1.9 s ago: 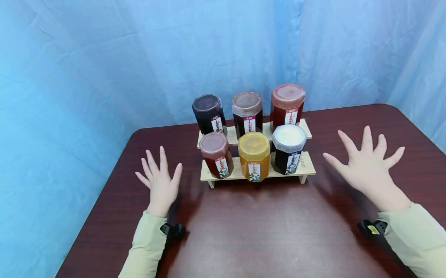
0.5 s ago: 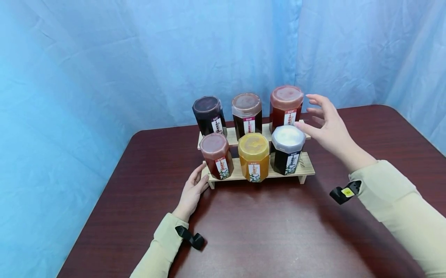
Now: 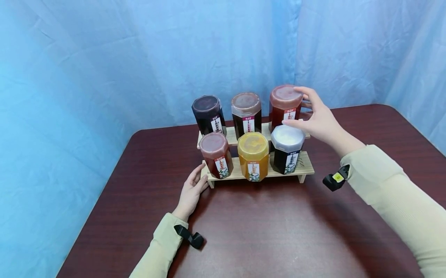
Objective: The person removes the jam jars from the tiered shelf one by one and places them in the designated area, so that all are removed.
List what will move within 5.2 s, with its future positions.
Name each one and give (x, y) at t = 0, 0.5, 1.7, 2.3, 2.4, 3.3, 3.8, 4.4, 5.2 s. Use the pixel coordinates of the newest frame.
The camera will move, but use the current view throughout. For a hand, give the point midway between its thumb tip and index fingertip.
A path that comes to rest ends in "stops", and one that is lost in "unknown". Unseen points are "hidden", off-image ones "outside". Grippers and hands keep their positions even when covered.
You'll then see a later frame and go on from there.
red jam jar: (286, 107) (285, 106) (296, 106) (328, 116) (337, 118) (368, 140) (385, 144) (393, 143) (404, 142)
right hand: (292, 105) (289, 104) (304, 103) (339, 110) (348, 113) (377, 134) (392, 136) (401, 136) (412, 133)

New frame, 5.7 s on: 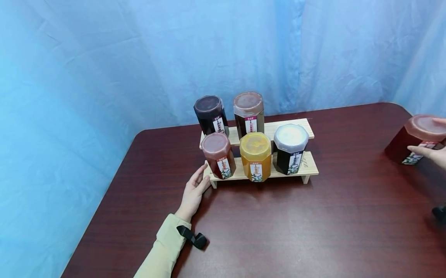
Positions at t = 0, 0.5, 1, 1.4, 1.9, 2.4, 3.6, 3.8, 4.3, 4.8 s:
right hand: (425, 131) (426, 130) (425, 126) (424, 125) (427, 132) (426, 140) (355, 126) (350, 122) (325, 106) (295, 98)

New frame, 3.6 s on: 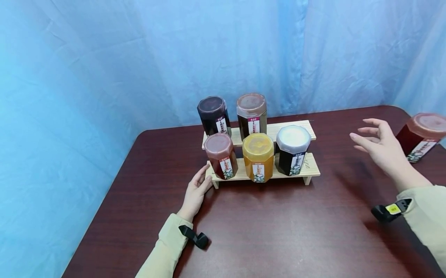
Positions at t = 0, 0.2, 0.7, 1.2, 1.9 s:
right hand: (357, 128) (352, 124) (327, 107) (297, 100) (268, 105)

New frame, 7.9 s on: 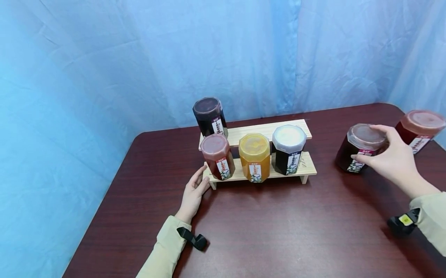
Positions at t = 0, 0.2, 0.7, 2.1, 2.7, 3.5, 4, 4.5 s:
dark brown jam jar with pink label: (360, 148) (364, 147) (367, 145) (369, 140) (373, 136) stops
right hand: (365, 140) (369, 139) (372, 137) (380, 133) (385, 128) (385, 128) (385, 129) (380, 137)

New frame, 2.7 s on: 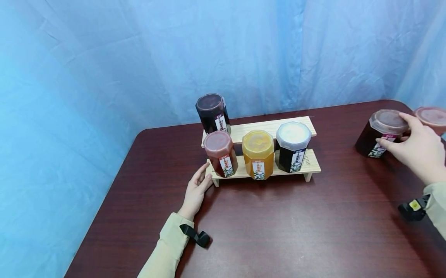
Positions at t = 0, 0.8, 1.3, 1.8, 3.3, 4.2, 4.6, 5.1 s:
right hand: (392, 126) (392, 126) (392, 127) (386, 135) (336, 141) (316, 115) (301, 109) (274, 107)

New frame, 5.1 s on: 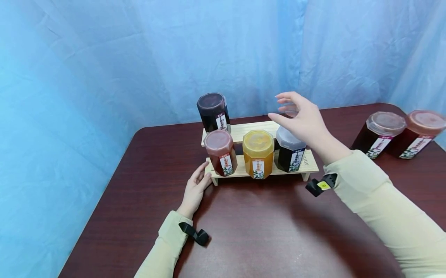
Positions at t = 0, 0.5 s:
right hand: (275, 107) (244, 101)

